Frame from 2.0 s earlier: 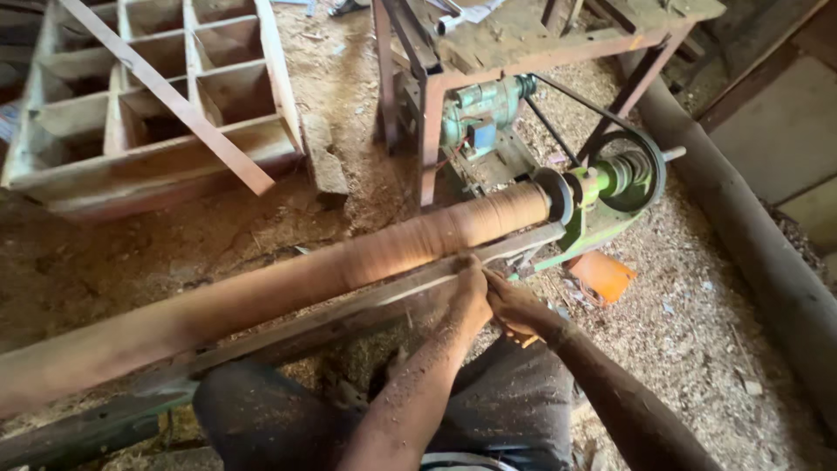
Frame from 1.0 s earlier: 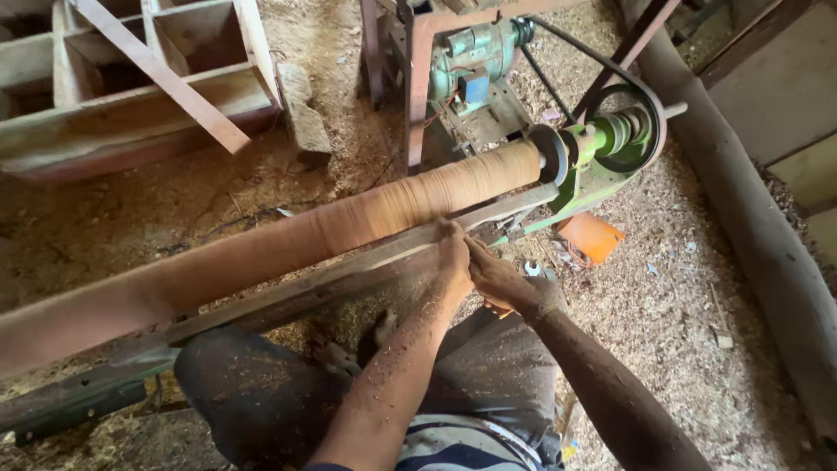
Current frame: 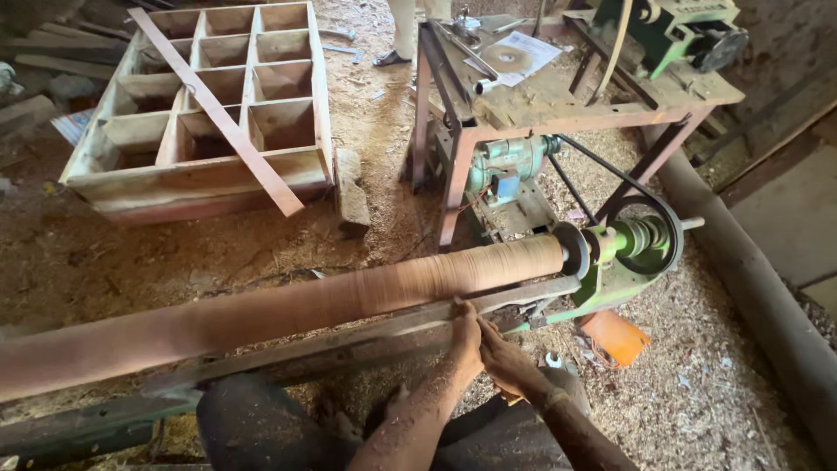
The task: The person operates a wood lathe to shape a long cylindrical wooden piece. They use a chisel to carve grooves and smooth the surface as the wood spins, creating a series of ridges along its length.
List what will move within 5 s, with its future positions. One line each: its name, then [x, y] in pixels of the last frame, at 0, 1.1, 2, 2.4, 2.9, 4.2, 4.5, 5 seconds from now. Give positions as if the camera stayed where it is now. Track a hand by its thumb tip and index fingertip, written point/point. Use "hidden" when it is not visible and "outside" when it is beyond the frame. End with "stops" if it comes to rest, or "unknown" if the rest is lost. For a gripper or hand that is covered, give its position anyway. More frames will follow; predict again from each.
wood-handled chisel: [484, 348] [476, 347] [473, 349] [471, 339] [468, 338] [458, 342] [478, 334] [479, 336]
left hand: [463, 305]/[484, 316] [455, 305]/[479, 319] [452, 305]/[476, 318] [450, 294]/[472, 306] [448, 296]/[467, 306] [440, 297]/[459, 311] [472, 294]/[486, 311] [477, 291]/[488, 306]
right hand: [477, 342]/[478, 311] [471, 344]/[471, 317] [467, 341]/[467, 313] [466, 333]/[466, 305] [467, 337]/[466, 309] [454, 337]/[453, 308] [478, 332]/[485, 306] [478, 329]/[486, 305]

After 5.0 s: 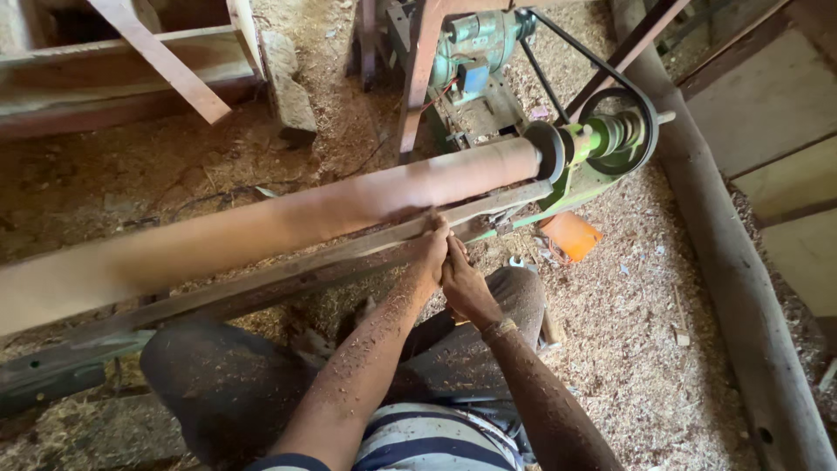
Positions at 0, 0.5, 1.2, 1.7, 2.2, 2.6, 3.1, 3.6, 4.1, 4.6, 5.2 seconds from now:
wood-handled chisel: [446, 264] [448, 260] [452, 256] [455, 255] [455, 250] [459, 247] [464, 250] [472, 247] [476, 240] stops
left hand: [443, 216]/[454, 232] [447, 215]/[457, 232] [452, 213]/[463, 232] [456, 211]/[464, 229] [459, 205]/[470, 222] [463, 205]/[472, 222] [467, 199]/[464, 207] [474, 197]/[472, 207] [477, 201]/[492, 217] [482, 195]/[484, 200] [484, 195]/[493, 210]
right hand: [445, 259]/[453, 232] [446, 255]/[457, 226] [452, 250]/[463, 222] [457, 254]/[466, 228] [456, 246]/[465, 221] [461, 247]/[471, 224] [464, 245]/[469, 218] [467, 251]/[475, 221] [481, 235]/[491, 215] stops

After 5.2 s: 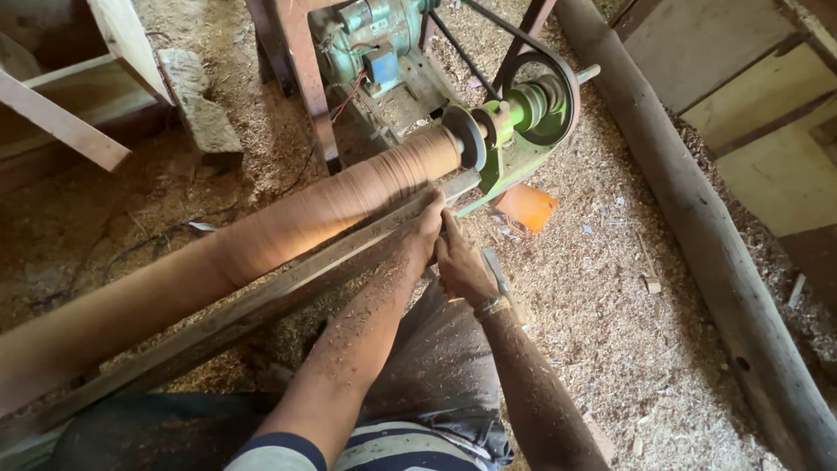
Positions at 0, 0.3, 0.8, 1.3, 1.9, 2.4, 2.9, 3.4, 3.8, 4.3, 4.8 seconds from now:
wood-handled chisel: [439, 241] [446, 240] [448, 234] [447, 234] [456, 229] [463, 232] [470, 224] [467, 214] [464, 223] [458, 223] [458, 220]
left hand: [438, 192]/[451, 205] [442, 186]/[444, 188] [449, 186]/[463, 197] [450, 184]/[460, 192] [460, 180]/[462, 190] [462, 182]/[465, 189] [459, 182]/[462, 185] [448, 167]/[453, 173] [443, 178]/[453, 185] [453, 177]/[464, 182] [462, 175]/[457, 187]
right hand: [441, 241]/[446, 210] [446, 241]/[447, 223] [454, 233]/[459, 206] [449, 229]/[459, 198] [455, 226]/[467, 200] [462, 227]/[471, 200] [462, 216]/[464, 184] [472, 207]/[468, 176] [460, 218]/[458, 188] [457, 217]/[463, 186] [451, 219]/[468, 190]

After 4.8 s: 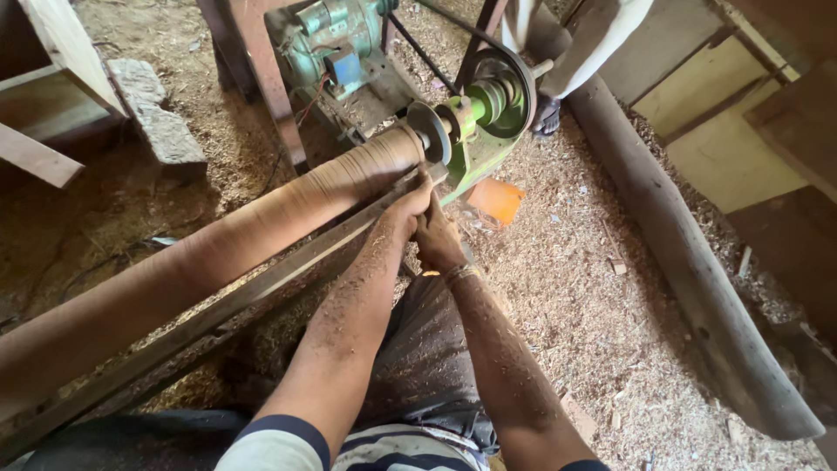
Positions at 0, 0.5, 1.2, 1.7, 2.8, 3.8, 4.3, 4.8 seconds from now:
wood-handled chisel: [425, 216] [426, 225] [413, 236] [416, 233] [415, 238] [403, 239] [400, 237] [408, 237]
left hand: [427, 173]/[424, 185] [434, 178]/[437, 192] [406, 193]/[417, 199] [413, 193]/[424, 207] [422, 188]/[426, 190] [402, 194]/[414, 207] [398, 194]/[413, 209] [383, 196]/[407, 212]
right hand: [416, 214]/[432, 185] [413, 217]/[433, 188] [407, 229]/[411, 197] [409, 228]/[417, 198] [407, 226]/[424, 197] [397, 229]/[404, 201] [397, 237]/[405, 206] [402, 236]/[399, 214]

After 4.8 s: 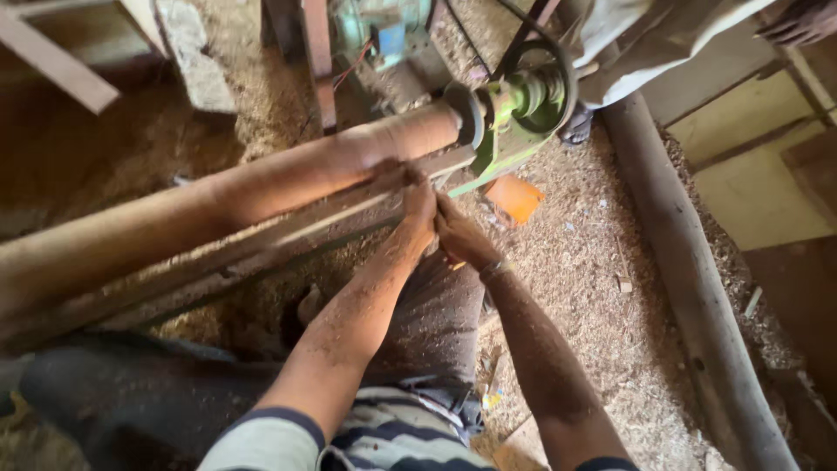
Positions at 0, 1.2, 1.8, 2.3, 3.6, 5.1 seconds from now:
wood-handled chisel: [435, 217] [434, 218] [432, 221] [434, 219] [432, 247] [465, 217]
left hand: [416, 172]/[435, 193] [418, 178]/[427, 192] [415, 178]/[422, 192] [413, 178]/[426, 191] [338, 156]/[364, 152] [459, 186]/[462, 202]
right hand: [434, 213]/[433, 192] [435, 219]/[433, 194] [430, 221]/[428, 195] [429, 216]/[426, 187] [427, 251]/[427, 220] [468, 214]/[475, 193]

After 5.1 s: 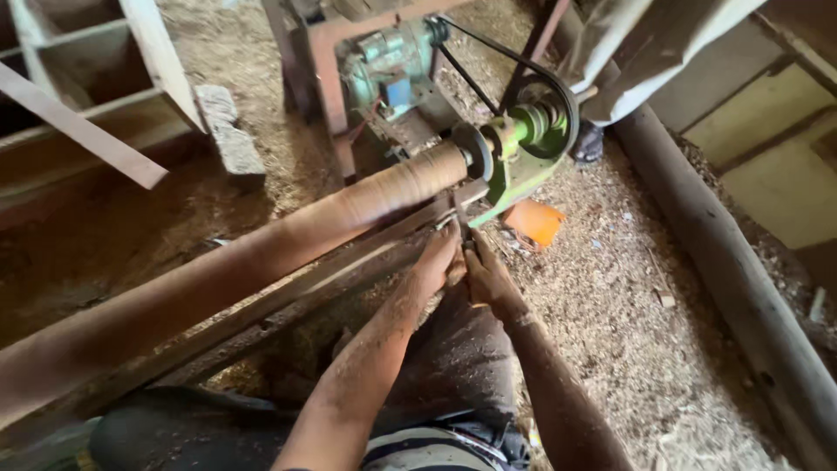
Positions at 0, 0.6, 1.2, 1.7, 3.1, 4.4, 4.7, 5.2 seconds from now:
wood-handled chisel: [467, 251] [460, 245] [453, 241] [457, 238] [463, 235] [467, 381] [421, 287] [410, 112]
left hand: [457, 222]/[463, 236] [449, 208]/[462, 219] [454, 204]/[461, 218] [460, 190]/[452, 212] [452, 192]/[465, 210] outside/[7, 330] [16, 234]/[35, 156] [60, 142]/[52, 86]
right hand: [467, 250]/[472, 227] [459, 239]/[460, 217] [453, 237]/[461, 214] [455, 230]/[463, 210] [461, 228]/[463, 207] [464, 393]/[481, 334] [414, 305]/[427, 253] [416, 144]/[403, 125]

